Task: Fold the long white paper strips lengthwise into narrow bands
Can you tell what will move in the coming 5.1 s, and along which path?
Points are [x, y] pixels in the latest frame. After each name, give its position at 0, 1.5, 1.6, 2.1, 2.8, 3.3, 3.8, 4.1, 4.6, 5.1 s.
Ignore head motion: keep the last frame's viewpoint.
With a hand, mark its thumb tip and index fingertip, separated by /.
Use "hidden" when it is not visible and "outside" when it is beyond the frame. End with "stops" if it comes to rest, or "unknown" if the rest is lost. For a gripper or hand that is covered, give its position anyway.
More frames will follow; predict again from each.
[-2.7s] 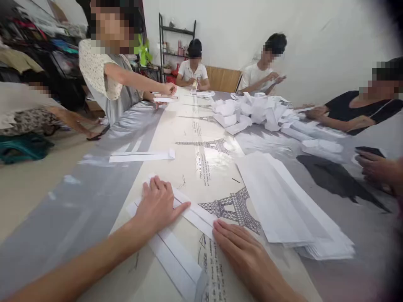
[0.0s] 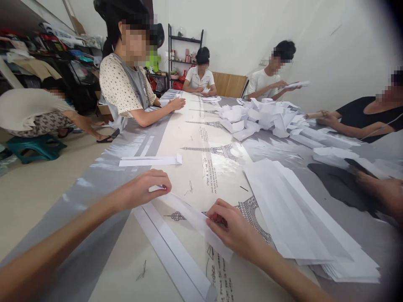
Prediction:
left hand: [169, 189]/[166, 195] [173, 207]/[182, 208] [174, 207]/[181, 209] [172, 207]/[182, 208] [179, 214]/[180, 209] [179, 212]/[180, 208] [178, 213]/[180, 208] [182, 216]/[181, 208] [180, 206]/[184, 200] [188, 202]/[181, 205]
right hand: [212, 219]/[213, 227] [225, 236]/[205, 226] [225, 237]/[205, 227] [226, 238]/[206, 230] [234, 249]/[217, 239] [235, 247]/[217, 237] [237, 252]/[218, 235] [230, 245]/[217, 241] [228, 248]/[219, 252] [223, 259]/[213, 261]

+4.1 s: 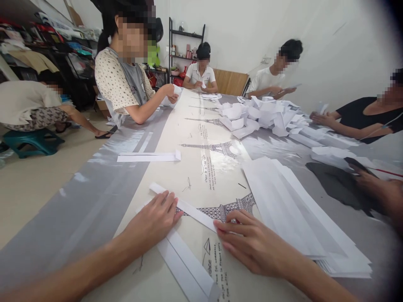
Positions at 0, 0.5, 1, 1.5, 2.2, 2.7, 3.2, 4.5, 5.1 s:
narrow folded white paper strip: [191, 210] [192, 208] [191, 212] [191, 213] [191, 215] [193, 217] [194, 217] [189, 207] [199, 214]
folded white paper band with curled end: [173, 247] [173, 247] [173, 247] [173, 247] [173, 247] [173, 247] [173, 247] [173, 247] [167, 237]
left hand: [179, 211]/[178, 203] [178, 202]/[181, 196] [185, 197]/[179, 201] [184, 197]/[178, 186] [186, 198]/[178, 186] [194, 206]/[179, 181] [194, 206]/[179, 177] [185, 191]/[173, 169] [165, 231]/[166, 210]
right hand: [226, 240]/[213, 236] [224, 243]/[215, 247] [219, 253]/[209, 255] [219, 255]/[209, 253] [219, 255]/[208, 252] [225, 275]/[212, 249] [204, 229]/[194, 227] [205, 227]/[206, 227] [207, 223]/[204, 202]

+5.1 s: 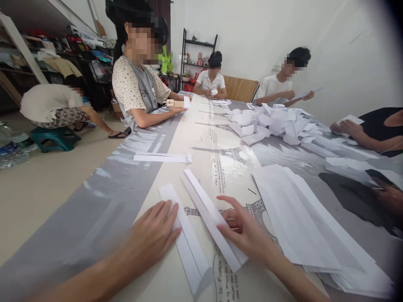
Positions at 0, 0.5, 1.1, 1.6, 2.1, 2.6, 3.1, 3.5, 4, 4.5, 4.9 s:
narrow folded white paper strip: [211, 215] [207, 219] [208, 220] [206, 218] [208, 224] [215, 210] [215, 199] [211, 217] [205, 218] stops
folded white paper band with curled end: [183, 232] [186, 209] [186, 209] [186, 209] [186, 209] [184, 210] [189, 219] [187, 214] stops
left hand: [178, 228]/[179, 208] [188, 203]/[195, 192] [197, 206]/[197, 188] [197, 206]/[197, 188] [194, 200]/[198, 187] [188, 197]/[194, 179] [196, 204]/[198, 193] [193, 202]/[199, 189] [196, 201]/[199, 187] [196, 203]/[197, 184] [196, 202]/[197, 183]
right hand: [219, 224]/[215, 204] [213, 225]/[205, 216] [229, 295]/[210, 240] [228, 270]/[220, 256] [222, 284]/[213, 271] [222, 218]/[211, 210] [209, 200]/[216, 211] [205, 222]/[195, 205] [195, 215]/[192, 194] [215, 280]/[209, 253] [216, 261]/[207, 262]

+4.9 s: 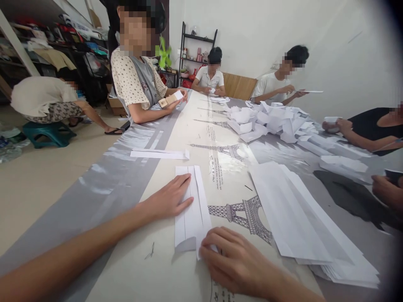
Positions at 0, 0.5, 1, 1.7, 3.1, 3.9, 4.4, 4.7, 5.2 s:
left hand: [192, 198]/[194, 180] [193, 198]/[194, 179] [193, 199]/[194, 179] [193, 199]/[195, 179] [197, 243]/[192, 247] [195, 237]/[196, 234] [201, 260]/[208, 243] [204, 259]/[207, 244] [194, 261]/[207, 251]
right hand: [211, 255]/[202, 256] [205, 257]/[203, 253] [205, 245]/[203, 254] [202, 241]/[198, 238] [212, 244]/[217, 248] [215, 233]/[219, 243] [219, 240]/[210, 242] [217, 253]/[210, 241] [222, 243]/[224, 262]

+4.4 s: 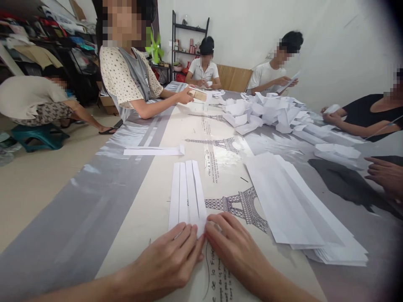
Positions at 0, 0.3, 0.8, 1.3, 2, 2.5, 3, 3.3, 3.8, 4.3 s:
narrow folded white paper strip: [196, 200] [196, 198] [195, 200] [195, 200] [157, 165] [150, 155] stops
folded white paper band with curled end: [179, 201] [179, 202] [177, 203] [176, 202] [175, 203] [175, 203] [180, 205] [178, 205] [175, 210] [162, 230]
long white paper sheet: hidden hidden hidden hidden [280, 191] [281, 193] [285, 196] [291, 194] [292, 200] [213, 219]
left hand: [198, 253]/[205, 236] [200, 252]/[204, 237] [190, 254]/[203, 243] [192, 260]/[204, 241] [134, 173]/[147, 161] [156, 178]/[156, 168] [182, 206]/[192, 189] [178, 203]/[189, 190] [177, 200]/[185, 194] [188, 216]/[196, 197]
right hand: [215, 233]/[207, 235] [214, 245]/[206, 234] [218, 235]/[220, 253] [217, 240]/[206, 239] [253, 192]/[255, 175] [261, 192]/[259, 188] [261, 189]/[268, 178] [273, 188]/[273, 183] [289, 185]/[294, 199] [216, 193]/[228, 205]

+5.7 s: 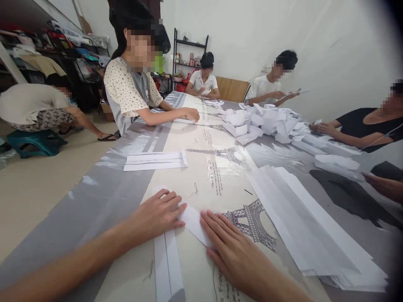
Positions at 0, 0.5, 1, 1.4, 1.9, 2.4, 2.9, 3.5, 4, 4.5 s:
folded white paper band with curled end: [166, 244] [166, 244] [166, 244] [166, 244] [166, 244] [166, 244] [166, 244] [165, 249] [155, 217] [155, 216]
long white paper sheet: [198, 226] [198, 230] [202, 234] [203, 234] [200, 226] [200, 228] [196, 227] [195, 227] [197, 231] [198, 230]
left hand: [185, 221]/[185, 208] [189, 235]/[192, 219] [188, 236]/[196, 226] [188, 230]/[190, 233] [188, 217]/[183, 224] [189, 211]/[179, 217] [188, 207]/[181, 212] [193, 233]/[187, 214] [190, 210]/[184, 191] [188, 209]/[179, 189]
right hand: [213, 246]/[198, 219] [220, 263]/[201, 236] [236, 267]/[216, 242] [221, 255]/[210, 251] [221, 236]/[218, 244] [224, 224]/[223, 236] [230, 237]/[206, 222] [231, 233]/[205, 220] [215, 237]/[202, 226] [219, 250]/[208, 235]

